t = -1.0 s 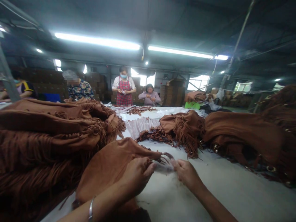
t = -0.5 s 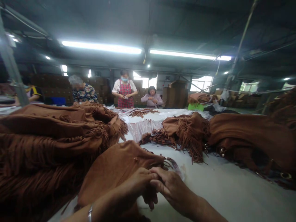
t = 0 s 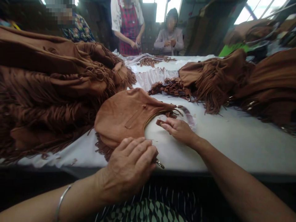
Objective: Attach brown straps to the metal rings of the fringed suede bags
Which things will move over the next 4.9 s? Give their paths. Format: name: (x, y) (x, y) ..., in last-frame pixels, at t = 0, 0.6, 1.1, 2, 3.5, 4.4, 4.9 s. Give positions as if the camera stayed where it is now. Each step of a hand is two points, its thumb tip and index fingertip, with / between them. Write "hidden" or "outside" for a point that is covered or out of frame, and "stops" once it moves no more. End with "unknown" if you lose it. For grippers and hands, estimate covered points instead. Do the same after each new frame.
brown fringed suede bag: (126, 120) (128, 113) (127, 111) (123, 111) stops
brown strap in clear wrapping: (189, 118) (188, 114) (180, 106) (170, 105) (179, 113) (182, 115) (181, 115)
left hand: (153, 160)/(156, 146) (160, 138)/(156, 132) (161, 125)/(155, 126) (155, 125)/(154, 122) (162, 129)/(155, 127) (159, 134)/(155, 130) (158, 132)/(153, 131)
right hand: (162, 124)/(166, 128) (176, 120)/(178, 128) (166, 110)/(167, 118) (155, 112)/(157, 119) (167, 120)/(171, 129) (166, 134)/(174, 139) (162, 128)/(170, 136)

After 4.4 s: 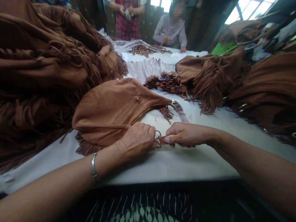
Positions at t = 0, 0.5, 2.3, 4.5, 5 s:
brown fringed suede bag: (113, 114) (112, 112) (134, 103) hidden hidden
brown strap in clear wrapping: (184, 120) (182, 119) (200, 108) hidden hidden
brown fringed suede bag: (271, 80) (271, 80) hidden (295, 63) (211, 109)
left hand: (155, 140)/(150, 134) (155, 138)/(149, 135) (137, 115)/(133, 116) unknown
right hand: (165, 141)/(173, 147) (159, 134)/(168, 142) unknown

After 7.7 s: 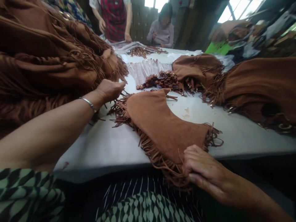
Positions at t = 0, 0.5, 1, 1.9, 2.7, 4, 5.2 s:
brown fringed suede bag: (162, 129) (162, 126) (161, 127) (168, 122) (158, 123) (150, 121) (131, 125)
left hand: (123, 88)/(121, 87) (129, 88)/(133, 83) (156, 145)/(148, 135) (149, 104)/(139, 110) (146, 100)/(142, 100) (119, 126)/(116, 134) (138, 93)/(144, 92)
right hand: (188, 173)/(187, 178) (195, 165)/(190, 142) (174, 157)/(163, 147) (143, 145)/(140, 136) (170, 117)/(171, 116) (144, 153)/(135, 135) (154, 128)/(158, 111)

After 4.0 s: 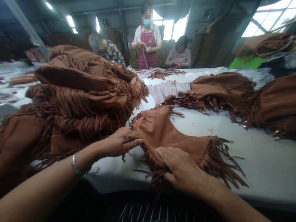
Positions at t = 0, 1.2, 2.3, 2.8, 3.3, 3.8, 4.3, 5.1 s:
brown fringed suede bag: (169, 141) (151, 142) (149, 123) (159, 142) (159, 142) (159, 142) (150, 142) (155, 151)
brown strap in clear wrapping: hidden hidden (179, 87) (188, 98) (183, 138) (201, 137) (205, 133) (218, 138)
left hand: (143, 142)/(139, 150) (158, 114)/(163, 112) (160, 115)/(162, 112) (167, 103)/(165, 106) (186, 109)/(186, 115) (200, 119)/(190, 123) (161, 104)/(157, 108) (169, 117)/(166, 113)
right hand: (163, 173)/(154, 153) (173, 148)/(177, 131) (176, 89)/(179, 89) (193, 106)/(195, 111) unknown

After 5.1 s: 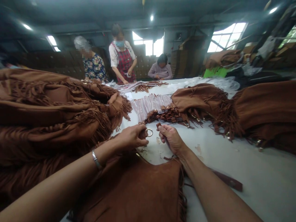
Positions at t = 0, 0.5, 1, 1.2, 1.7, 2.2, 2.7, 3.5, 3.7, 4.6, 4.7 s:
brown strap in clear wrapping: (203, 168) (190, 158) (176, 148) (176, 150) (174, 150) (178, 152) (189, 160) (188, 153) (187, 150) (186, 154) (185, 153)
left hand: (148, 142)/(145, 136) (150, 143)/(147, 137) (149, 148)/(148, 139) (148, 145)/(146, 137) (148, 147)/(147, 139) (150, 148)/(148, 142) (149, 142)/(143, 139) (148, 142)/(143, 141) (148, 143)/(145, 142) (152, 149)/(146, 145) (150, 147)/(145, 146)
right hand: (158, 126)/(158, 131) (152, 132)/(154, 136) (148, 136)/(153, 140) (149, 135)/(151, 140) (149, 137)/(152, 141) (149, 135)/(153, 141) (153, 147)/(155, 147) (151, 145)/(154, 151) (151, 147)/(156, 152) (151, 146)/(157, 149) (150, 146)/(156, 149)

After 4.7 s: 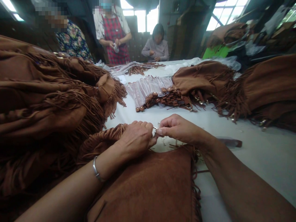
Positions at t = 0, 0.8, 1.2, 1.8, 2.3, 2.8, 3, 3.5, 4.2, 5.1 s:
brown fringed suede bag: (143, 179) (144, 180) (143, 184) (145, 179) (143, 183) (139, 171) (136, 162) (156, 171) stops
brown strap in clear wrapping: (203, 140) (199, 140) (189, 137) (194, 139) (193, 138) (193, 129) (190, 130) (208, 134) (180, 117) (179, 122)
left hand: (155, 134)/(148, 134) (152, 136)/(147, 134) (151, 139)/(148, 139) (151, 136)/(147, 135) (151, 142)/(147, 114) (145, 121)/(146, 118) (147, 117)/(145, 114) (216, 164)/(226, 147) (192, 117)/(191, 130) (176, 114)/(168, 124)
right hand: (157, 133)/(163, 136) (155, 129)/(161, 134) (154, 134)/(157, 138) (152, 130)/(158, 133) (158, 123)/(163, 128) (184, 130)/(181, 124) (186, 134)/(184, 134) unknown

